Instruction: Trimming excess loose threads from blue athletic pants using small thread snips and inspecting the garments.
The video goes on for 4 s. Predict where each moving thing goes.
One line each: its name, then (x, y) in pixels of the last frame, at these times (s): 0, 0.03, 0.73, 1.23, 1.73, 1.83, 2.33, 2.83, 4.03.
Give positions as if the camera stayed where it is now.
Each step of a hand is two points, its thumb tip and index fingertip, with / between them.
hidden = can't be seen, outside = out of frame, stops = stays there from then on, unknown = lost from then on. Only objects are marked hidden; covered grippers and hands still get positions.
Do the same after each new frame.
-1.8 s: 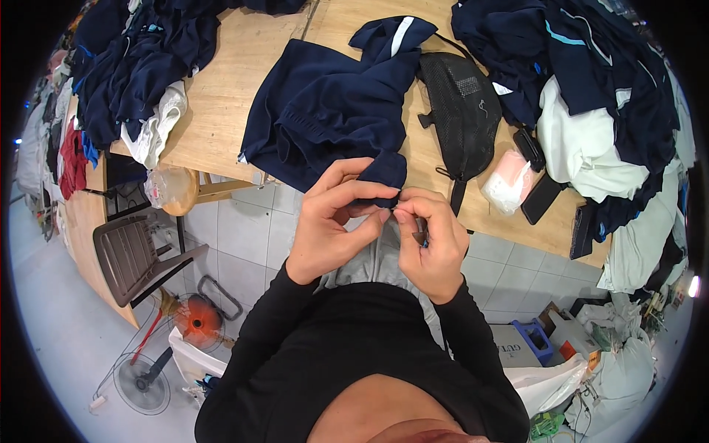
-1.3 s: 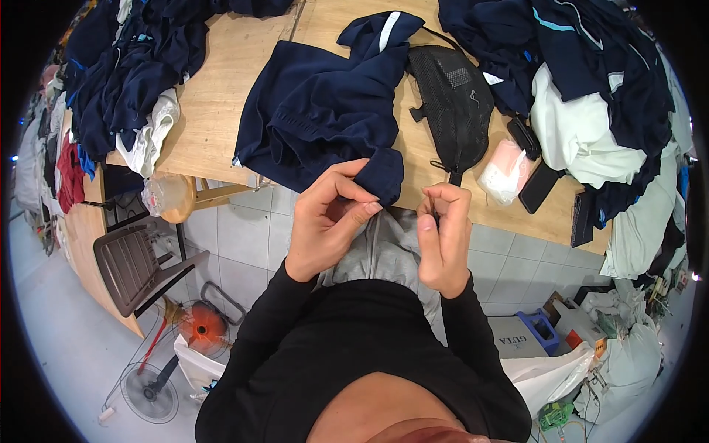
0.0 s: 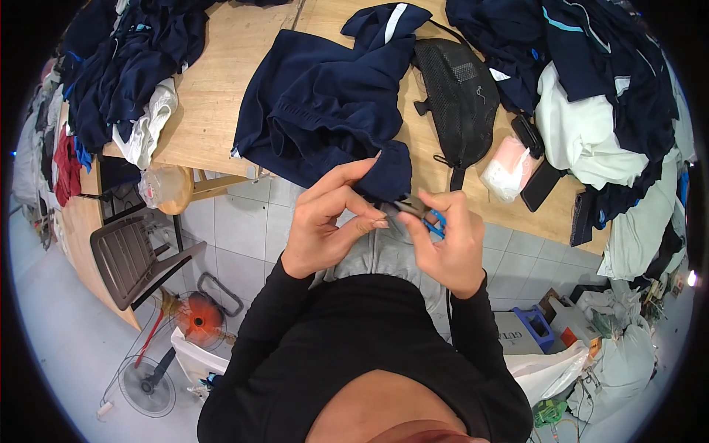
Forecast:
navy athletic pants: (330, 105) (330, 105) (330, 106) (329, 106) (327, 105) (331, 103) (330, 106) (334, 97) (367, 108)
blue thread snips: (427, 217) (422, 218) (407, 221) (409, 224) hidden hidden hidden (484, 320) (432, 175)
left hand: (382, 222)/(373, 214) (381, 223)/(372, 215) (386, 231)/(382, 223) (385, 228)/(379, 221) (318, 172)/(322, 152) (332, 177)/(324, 151) (355, 194)/(332, 154) (350, 171)/(344, 148) (337, 147)/(336, 121)
right hand: (405, 213)/(421, 202) (403, 216)/(419, 204) (397, 219)/(410, 225) (397, 218)/(412, 226) (537, 400)/(563, 340) (553, 409)/(576, 359) (556, 417)/(580, 392) (574, 356)/(584, 322) (431, 176)/(435, 158)

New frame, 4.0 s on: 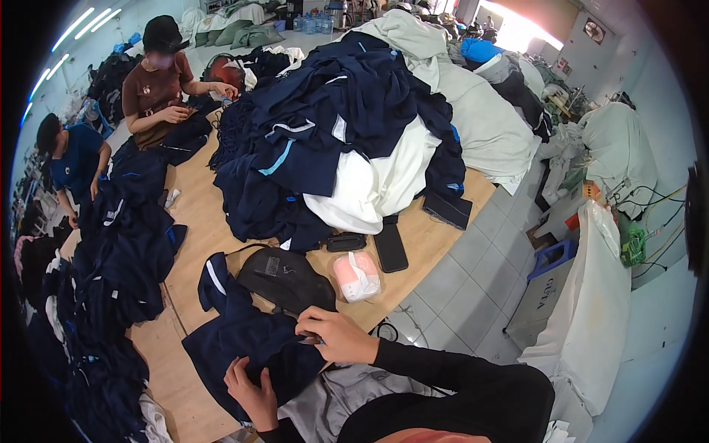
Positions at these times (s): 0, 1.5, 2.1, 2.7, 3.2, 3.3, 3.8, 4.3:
navy athletic pants: (250, 343) (248, 345) (261, 341) (267, 345) (276, 353) (278, 351) (267, 367) (270, 357)
blue thread snips: (314, 341) (313, 345) (335, 305) (346, 324) (367, 306) (377, 304) hidden hidden
left hand: (264, 373)/(248, 362) (237, 387)/(226, 373) (233, 404)/(223, 397) (247, 399)/(240, 398) (219, 421)/(228, 410) (219, 417)/(227, 405) (216, 424)/(218, 414) (230, 403)/(233, 400)
right hand: (315, 341)/(303, 333) (316, 348)/(306, 340) (325, 313)/(317, 293) (324, 325)/(321, 314) (345, 288)/(337, 272) (355, 280)/(344, 265) (366, 264)/(355, 253) (349, 273)/(340, 264)

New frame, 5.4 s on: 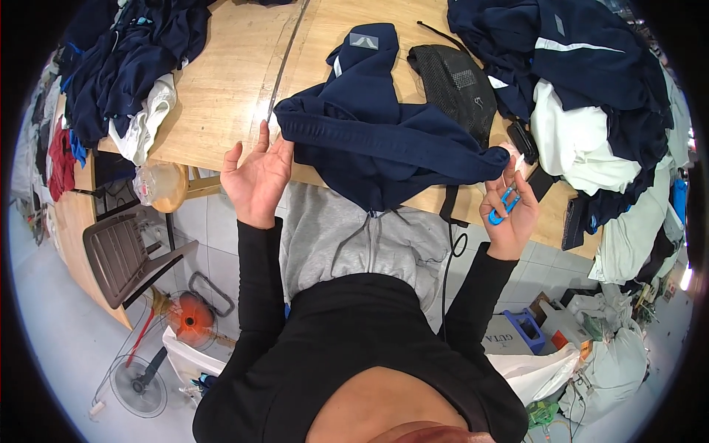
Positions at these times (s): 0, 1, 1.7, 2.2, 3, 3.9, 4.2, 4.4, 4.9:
navy athletic pants: (377, 131) (376, 138) (385, 139) (387, 132) (371, 129) (247, 92) stops
blue thread snips: (504, 206) (493, 212) (485, 215) (442, 219) (460, 209) (379, 127) (360, 74) stops
navy pants with white stripe and gray logo: (582, 47) (582, 47) (582, 47) (582, 47) (582, 47) (582, 47) (582, 47) (584, 49) (600, 40)
left hand: (235, 146)/(262, 122) (278, 137)/(273, 126) (377, 154)/(379, 135) (367, 162)/(376, 155) (403, 223)/(396, 160) (291, 109)/(292, 97) (297, 125)/(304, 102) stops
right hand: (519, 175)/(511, 155) (509, 176)/(501, 166) (486, 184)/(483, 182) (407, 194)/(431, 166) (418, 198)/(443, 164) (396, 126)/(410, 108) (503, 110)/(508, 81) (499, 91)/(498, 45) (557, 17)/(567, 4)

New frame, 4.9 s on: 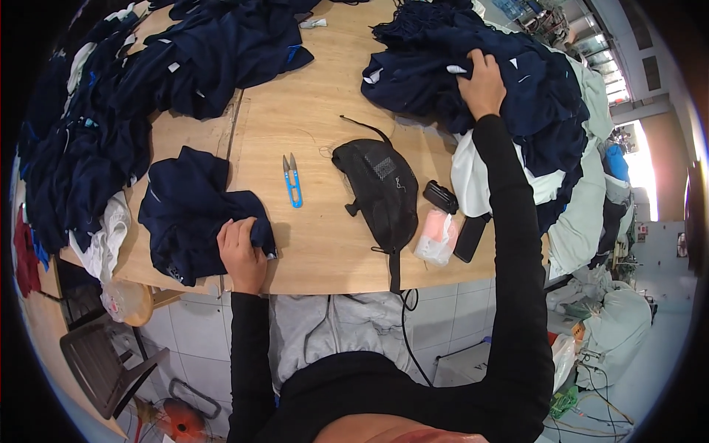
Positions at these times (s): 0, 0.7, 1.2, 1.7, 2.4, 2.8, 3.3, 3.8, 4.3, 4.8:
navy athletic pants: (197, 215) (196, 215) (202, 208) (186, 239) (231, 244) (238, 237) stops
navy pants with white stripe and gray logo: (504, 78) (490, 89) (496, 91) (504, 93) stops
left hand: (251, 240)/(253, 219) (254, 245)/(256, 222) (259, 233)/(259, 213) (156, 273)/(167, 262) (260, 252)/(288, 259) (256, 233)/(283, 234) (282, 230)/(276, 232) (308, 257)/(306, 251) (319, 286)/(308, 284) (308, 275)/(312, 268)
right hand: (462, 74)/(470, 58) (430, 114)/(422, 100) (433, 130)/(434, 127) (454, 192)/(452, 196) (273, 248)/(259, 232) (296, 251)/(286, 215) (314, 291)/(302, 288) (314, 280)/(311, 274) (315, 260)/(321, 257) (319, 248)/(324, 232)

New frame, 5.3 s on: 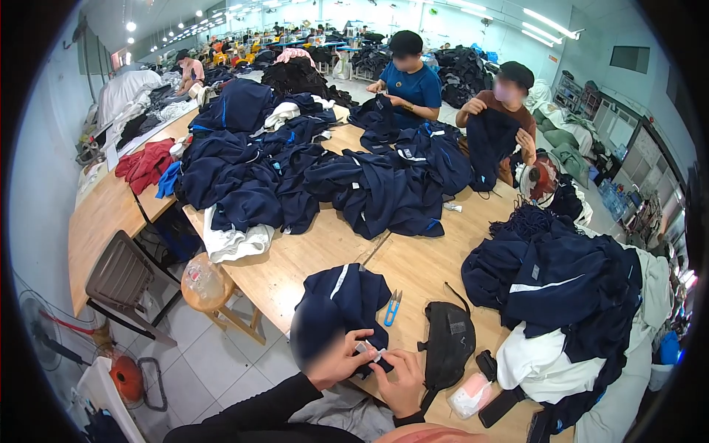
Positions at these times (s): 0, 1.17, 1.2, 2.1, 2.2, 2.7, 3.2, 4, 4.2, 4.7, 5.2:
navy athletic pants: (341, 310) (341, 308) (341, 307) (358, 317) stops
left hand: (374, 352)/(373, 337) (368, 349)/(366, 349) (366, 347)/(364, 347) (325, 310)/(330, 328) (319, 310)/(325, 327) (353, 366)/(352, 358) (351, 345)/(352, 356) (357, 354)/(360, 359) (356, 368)/(361, 373) (352, 367)/(347, 360) (354, 356)/(357, 349)
right hand: (376, 364)/(385, 355) (372, 373)/(379, 372) (371, 375)/(377, 374) (333, 378)/(335, 376) (326, 386)/(328, 385) (385, 363)/(380, 371) (372, 380)/(373, 365) (344, 386)/(338, 372) (360, 371)/(353, 359) (365, 348)/(364, 342) (368, 346)/(368, 340)

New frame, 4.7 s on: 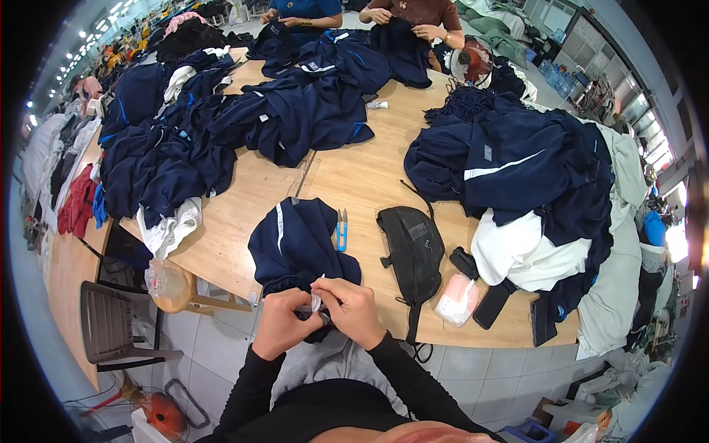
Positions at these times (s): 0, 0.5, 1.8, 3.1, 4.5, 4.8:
left hand: (318, 314)/(309, 307) (314, 301)/(314, 293) (324, 305)/(327, 303) (312, 298)/(311, 297) (315, 288)/(307, 294) (317, 289)/(313, 296)
right hand: (321, 289)/(318, 283) (323, 285)/(321, 278) (331, 308)/(332, 300) (331, 312)/(342, 307) (330, 309)/(341, 315) (329, 309)/(336, 283)

